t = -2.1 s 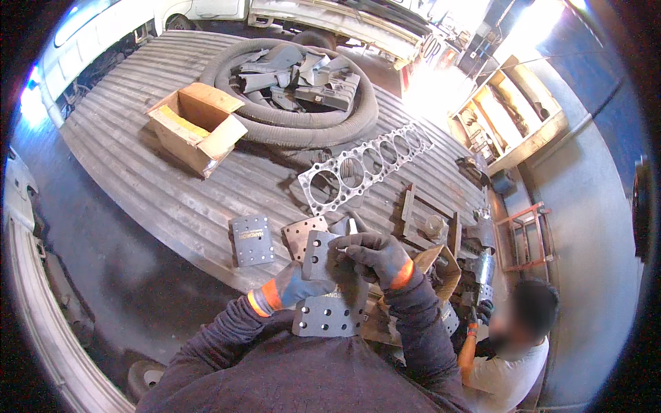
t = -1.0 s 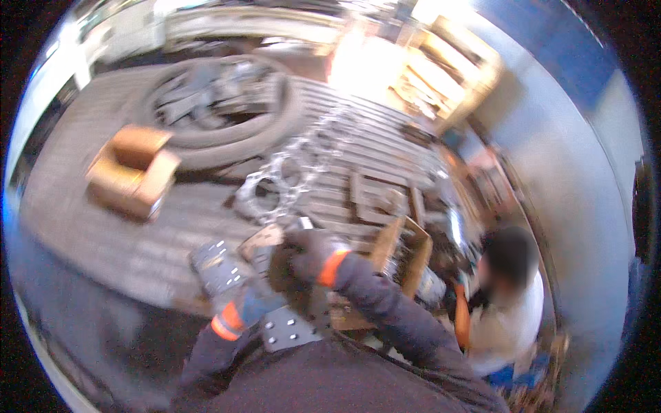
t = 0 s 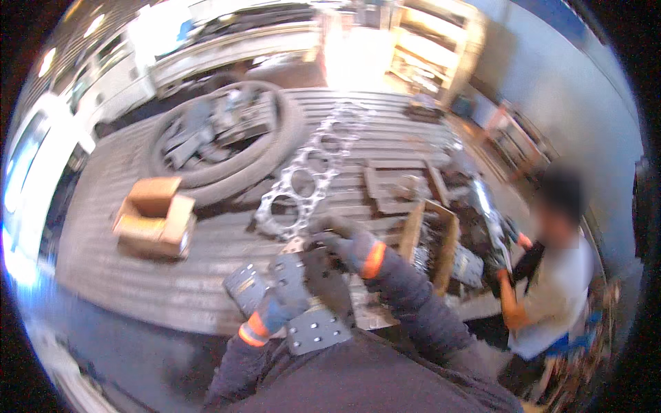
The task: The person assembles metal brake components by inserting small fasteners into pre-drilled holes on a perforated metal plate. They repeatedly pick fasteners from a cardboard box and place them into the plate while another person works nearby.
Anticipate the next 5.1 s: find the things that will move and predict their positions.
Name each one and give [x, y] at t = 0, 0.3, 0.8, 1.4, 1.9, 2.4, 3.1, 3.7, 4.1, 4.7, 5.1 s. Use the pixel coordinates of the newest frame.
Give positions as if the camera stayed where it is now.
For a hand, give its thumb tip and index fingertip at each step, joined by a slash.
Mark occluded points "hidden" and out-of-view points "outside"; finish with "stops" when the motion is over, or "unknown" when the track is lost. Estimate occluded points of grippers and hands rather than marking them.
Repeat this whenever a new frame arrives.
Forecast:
gray perforated brake lining: [310, 305] [295, 311] [295, 322] [299, 325] [301, 326] [302, 328] [303, 328] [288, 317] [261, 323] [249, 358] [250, 351]
left hand: [302, 307]/[299, 292] [308, 313]/[307, 299] [275, 296]/[274, 286] [280, 297]/[281, 277] [290, 309]/[282, 284] [291, 310]/[280, 279] [291, 309]/[288, 290] [307, 316]/[308, 302] [306, 316]/[308, 290] [303, 312]/[305, 305] [295, 308]/[296, 299]
right hand: [318, 240]/[310, 236] [294, 246]/[299, 247] [272, 282]/[263, 268] [277, 278]/[271, 260] [273, 280]/[269, 271] [279, 290]/[276, 275] [286, 278]/[277, 251] [319, 249]/[304, 242] [291, 279]/[284, 272] [263, 298]/[260, 292] [263, 299]/[254, 292]

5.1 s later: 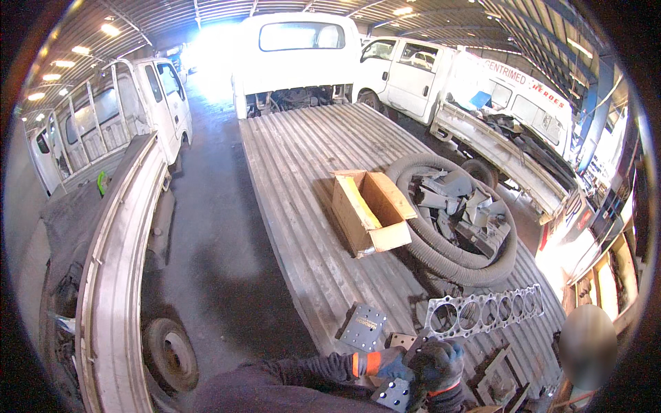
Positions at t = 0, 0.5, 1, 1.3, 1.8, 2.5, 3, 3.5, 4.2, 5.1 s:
gray perforated brake lining: [401, 384] [400, 383] [399, 336] [373, 318] [367, 323] stops
clear plastic bag: hidden hidden [409, 380] [409, 380] [409, 380] [409, 380] [416, 381] [411, 397] [431, 394] [399, 387]
small clear purple-tinted container: hidden hidden [405, 396] [405, 396] [405, 396] [402, 382] [400, 372] [392, 385] [448, 348] [448, 347]
left hand: [401, 380]/[408, 378] [399, 378]/[407, 374] [378, 337]/[384, 331] [359, 316]/[363, 322] [353, 327]/[355, 329] [359, 345]/[356, 346] [406, 391]/[411, 388] [414, 370]/[413, 385] [411, 401]/[421, 397] [413, 369]/[404, 368]
right hand: [416, 361]/[424, 354] [412, 358]/[418, 350] [442, 379]/[451, 372] outside [374, 411]/[379, 411] [413, 394]/[411, 399] [425, 390]/[429, 387] [448, 398]/[448, 395] [466, 395]/[461, 393] [402, 390]/[401, 381]

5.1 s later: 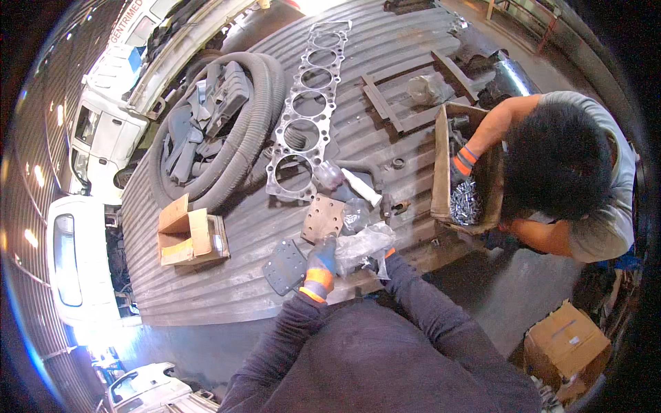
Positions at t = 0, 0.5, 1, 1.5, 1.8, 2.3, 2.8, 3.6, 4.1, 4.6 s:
clear plastic bag: [362, 244] [363, 237] [362, 228] [335, 226] stops
left hand: [329, 239]/[332, 241] [344, 243]/[344, 241] [340, 235]/[337, 234] [305, 232]/[312, 229] [310, 249]/[315, 250] [312, 266]/[323, 260] [362, 255]/[368, 249] [515, 182]/[515, 173] [507, 182]/[507, 174] [520, 182]/[524, 173]
right hand: [371, 235]/[357, 235] [384, 228]/[372, 229] [383, 235]/[382, 235] [405, 236]/[396, 234] [407, 234]/[394, 233] [398, 234]/[389, 241] [419, 245]/[415, 252] [483, 315]/[477, 314] [502, 306]/[494, 313] [499, 307]/[492, 309]

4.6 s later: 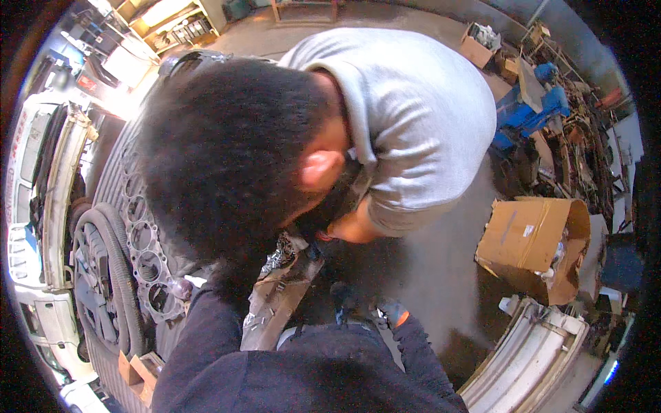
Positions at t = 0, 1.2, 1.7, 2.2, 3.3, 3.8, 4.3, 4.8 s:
gray perforated brake lining: hidden [175, 372] [220, 402] [268, 405] [276, 397] [250, 398] [207, 405] [188, 401]
left hand: [300, 201]/[301, 188] [172, 389]/[171, 368] [211, 408]/[214, 395] [254, 407]/[262, 400] [275, 387]/[280, 384] [235, 408]/[237, 392] outside/[198, 400] outside/[183, 399]
right hand: [378, 306]/[373, 312] [197, 360]/[209, 364] [237, 368]/[249, 377] [327, 330]/[331, 328] [328, 319]/[327, 320] [290, 405]/[295, 401] outside/[234, 407] [196, 395]/[200, 387]

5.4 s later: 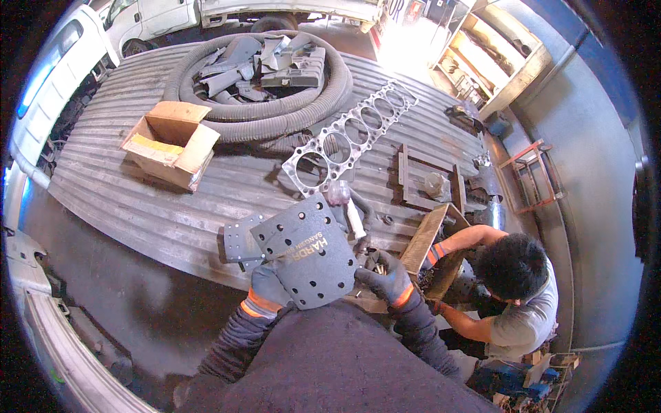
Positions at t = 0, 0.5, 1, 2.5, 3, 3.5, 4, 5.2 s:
gray perforated brake lining: [307, 253] [311, 258] [294, 261] [291, 267] [280, 258] [283, 259] [289, 257] hidden
left hand: [278, 260]/[290, 240] [283, 259]/[293, 239] [273, 265]/[293, 252] [267, 273]/[289, 252] [258, 263]/[273, 244] [264, 262]/[274, 245] [273, 260]/[285, 251] unknown
right hand: [359, 272]/[368, 272] [382, 254]/[377, 265] [361, 249]/[352, 251] [349, 271]/[348, 272] [365, 272]/[353, 262] [349, 284]/[338, 273] [344, 283]/[331, 271] [325, 280]/[322, 275]

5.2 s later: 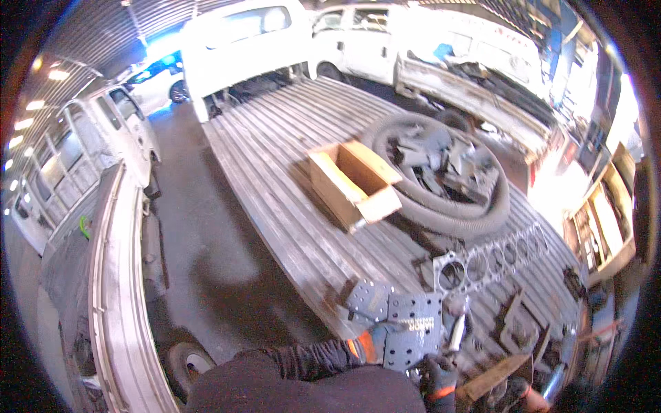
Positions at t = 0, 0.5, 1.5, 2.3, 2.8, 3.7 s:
right hand: [427, 362]/[425, 358] [435, 345]/[433, 352] [456, 338]/[447, 333] [463, 344]/[459, 340] [456, 342]/[453, 337] [461, 377]/[454, 372]

